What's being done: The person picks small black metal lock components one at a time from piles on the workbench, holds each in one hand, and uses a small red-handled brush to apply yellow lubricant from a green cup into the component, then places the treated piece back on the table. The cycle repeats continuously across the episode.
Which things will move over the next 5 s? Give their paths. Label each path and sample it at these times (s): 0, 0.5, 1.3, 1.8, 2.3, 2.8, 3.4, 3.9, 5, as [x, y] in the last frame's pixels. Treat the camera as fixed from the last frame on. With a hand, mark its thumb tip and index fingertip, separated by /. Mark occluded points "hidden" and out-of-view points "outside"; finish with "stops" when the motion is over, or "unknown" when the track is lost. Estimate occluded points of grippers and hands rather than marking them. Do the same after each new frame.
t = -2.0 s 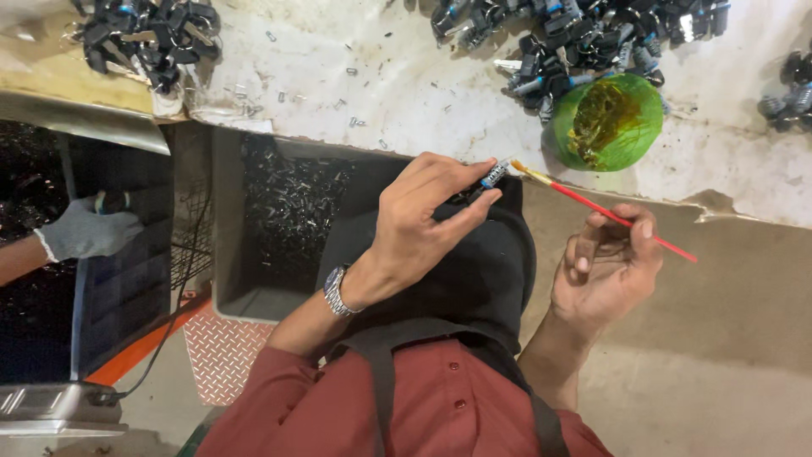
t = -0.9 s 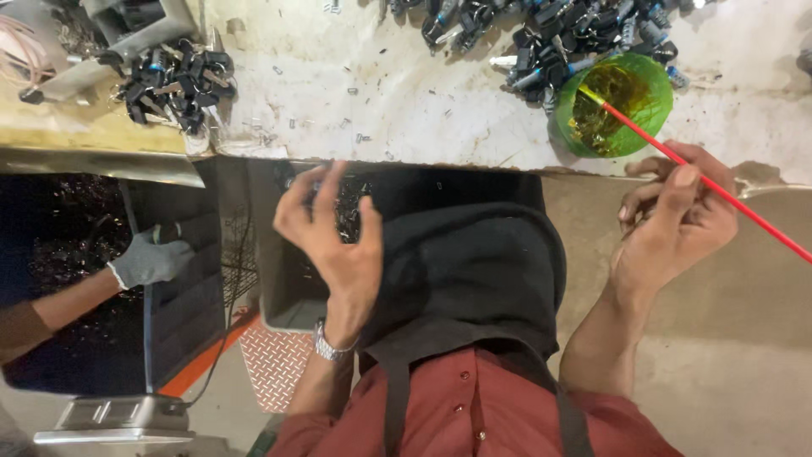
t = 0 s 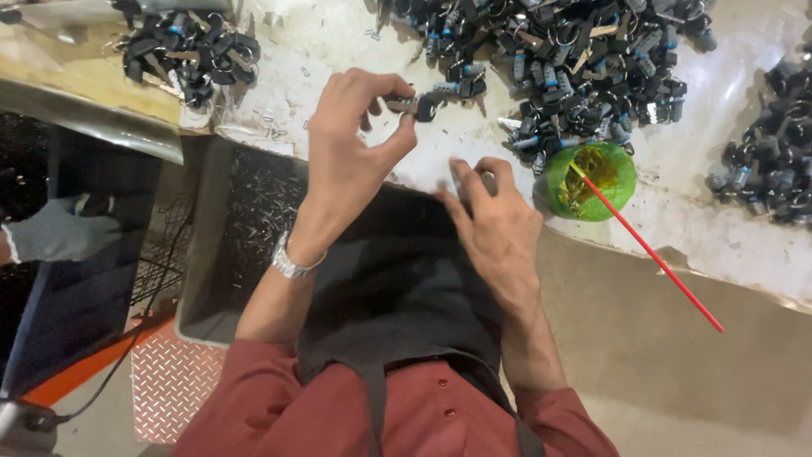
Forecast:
red-handled brush: [647, 246] [647, 246] [647, 246] [647, 246] [647, 246] [647, 264] [619, 270] [643, 250] [643, 250]
lock cylinder with black key: [411, 105] [411, 163] [459, 216] [473, 224] [481, 238] [480, 226] [486, 219] hidden hidden
lock cylinder with black key: [458, 89] [458, 89] [458, 89] [458, 89] [458, 89] [458, 89] [458, 89] [458, 89] [468, 223]
left hand: [407, 124]/[404, 97] [414, 172]/[416, 153] [458, 233]/[458, 201] [466, 238]/[470, 212] [476, 250]/[480, 221] [479, 237]/[481, 210] [482, 230]/[482, 201] [444, 130]/[443, 97] [471, 236]/[473, 207]
right hand: [444, 197]/[456, 167] [462, 182]/[464, 171] [478, 217]/[485, 209] [484, 226]/[495, 223] [589, 241]/[589, 246] [686, 294]/[660, 271] [657, 302]/[638, 283] [583, 245]/[573, 246] [490, 229]/[493, 221]

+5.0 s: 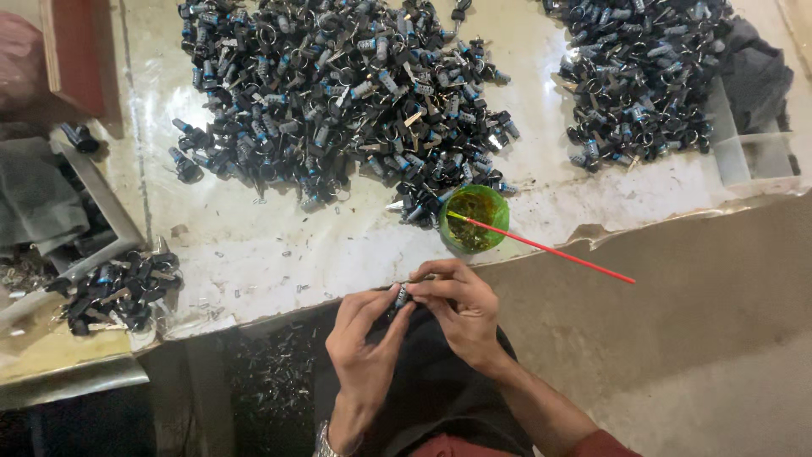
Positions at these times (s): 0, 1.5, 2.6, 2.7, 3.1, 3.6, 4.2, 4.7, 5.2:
red-handled brush: [542, 246] [513, 284] [545, 238] [545, 238] [545, 238] [545, 238] [545, 238] [545, 238] [562, 252]
lock cylinder with black key: hidden hidden hidden [294, 233] [316, 294] [395, 290] [411, 295] [424, 303] [396, 290]
left hand: [407, 309]/[392, 287] [408, 304]/[391, 285] [307, 229]/[295, 216] [298, 244]/[282, 234] [289, 277]/[306, 259] [401, 301]/[386, 280] [417, 307]/[404, 287] [422, 313]/[413, 298] [399, 301]/[389, 279]
right hand: [423, 293]/[419, 287] [552, 286]/[529, 280] [360, 283]/[360, 236] [365, 281]/[371, 232] [389, 315]/[390, 304] [424, 281]/[415, 272] [425, 289]/[426, 280] [438, 297]/[443, 290] [582, 255]/[564, 247]

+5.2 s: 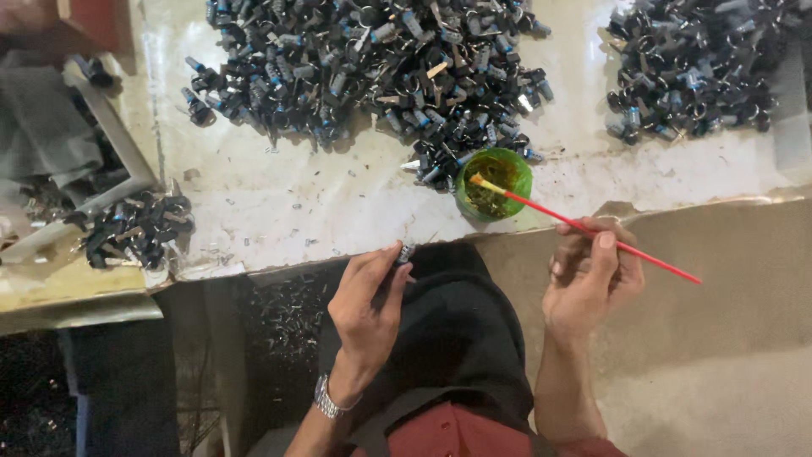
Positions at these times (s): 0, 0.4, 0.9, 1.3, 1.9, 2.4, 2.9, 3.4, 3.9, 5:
red-handled brush: [585, 230] [505, 257] [553, 239] [574, 211] [566, 213] stops
lock cylinder with black key: [403, 255] [400, 256] [379, 263] hidden hidden hidden hidden hidden hidden hidden
lock cylinder with black key: hidden hidden hidden hidden [295, 207] [273, 221] [306, 252] [350, 254] [344, 249] [392, 304]
left hand: [405, 267]/[397, 243] [406, 264]/[391, 246] [380, 271]/[364, 255] [341, 217]/[335, 197] [303, 224]/[277, 193] [282, 230]/[266, 216] [303, 256]/[303, 233] [358, 259]/[344, 221] [342, 260]/[340, 237] [396, 287]/[389, 280]
right hand: [606, 234]/[587, 225] [537, 260]/[519, 253] [577, 248]/[562, 238] [569, 215]/[563, 203] [417, 252]/[414, 241] [374, 232]/[366, 213] [388, 227]/[376, 218] [388, 225]/[388, 220] [396, 230]/[386, 220] [415, 274]/[415, 269]

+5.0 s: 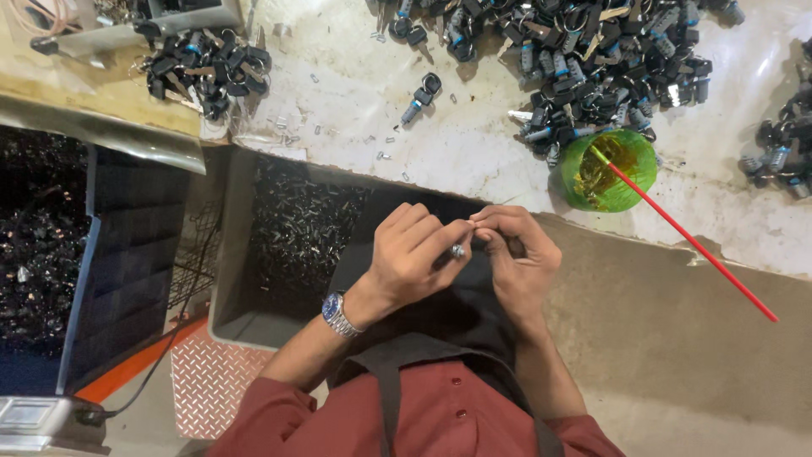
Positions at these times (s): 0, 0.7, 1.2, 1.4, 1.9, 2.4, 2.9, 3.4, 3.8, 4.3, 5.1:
red-handled brush: [683, 234] [683, 234] [683, 234] [683, 234] [699, 259] [607, 256] [650, 236] [650, 236] [650, 236] [650, 236] [673, 263]
lock cylinder with black key: [455, 251] [446, 177] [487, 228] [489, 238] [490, 218] [492, 216] hidden hidden hidden hidden hidden
lock cylinder with black key: [421, 98] [421, 98] [421, 98] [421, 98] [421, 98] [421, 98] [421, 98] [336, 157] [371, 176] [465, 214] [490, 227]
left hand: [464, 236]/[464, 226] [446, 194]/[449, 149] [478, 243]/[479, 219] [483, 251]/[484, 222] [487, 233]/[486, 202] [490, 229]/[488, 199] [415, 176]/[400, 151] [343, 165]/[322, 148] [367, 177]/[372, 160] [459, 227]/[454, 203] [487, 241]/[488, 214]
right hand: [480, 229]/[483, 225] [505, 219]/[512, 212] [497, 233]/[509, 230] [513, 232]/[526, 230] [728, 285]/[688, 261] [649, 276]/[618, 264] [643, 242]/[631, 236] [423, 193]/[425, 158] [418, 173]/[413, 145] [479, 217]/[485, 207] [696, 272]/[669, 254]

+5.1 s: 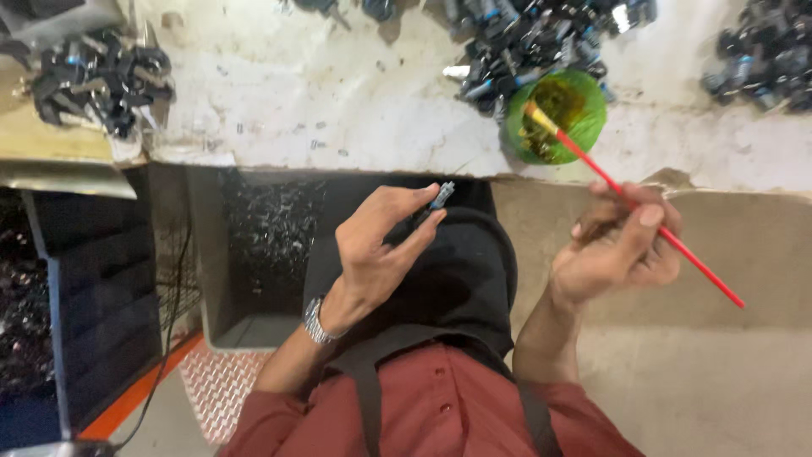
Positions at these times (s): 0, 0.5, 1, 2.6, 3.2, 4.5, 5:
red-handled brush: [633, 204] [562, 212] [622, 173] [638, 190] stops
lock cylinder with black key: hidden hidden hidden [252, 81] [248, 118] hidden hidden
left hand: [438, 215]/[430, 187] [437, 202]/[426, 175] [340, 194]/[330, 171] [229, 35]/[227, 10] [224, 117]/[240, 97] unknown
right hand: [659, 210]/[632, 194] [607, 221]/[579, 213] [617, 167]/[609, 160] outside outside outside outside

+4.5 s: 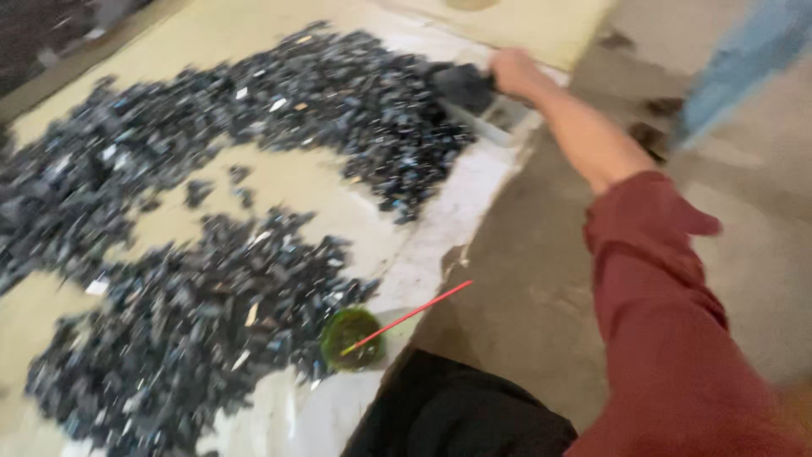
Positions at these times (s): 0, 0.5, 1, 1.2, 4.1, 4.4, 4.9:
right hand: [470, 75]/[470, 66] [487, 74]/[472, 66] unknown

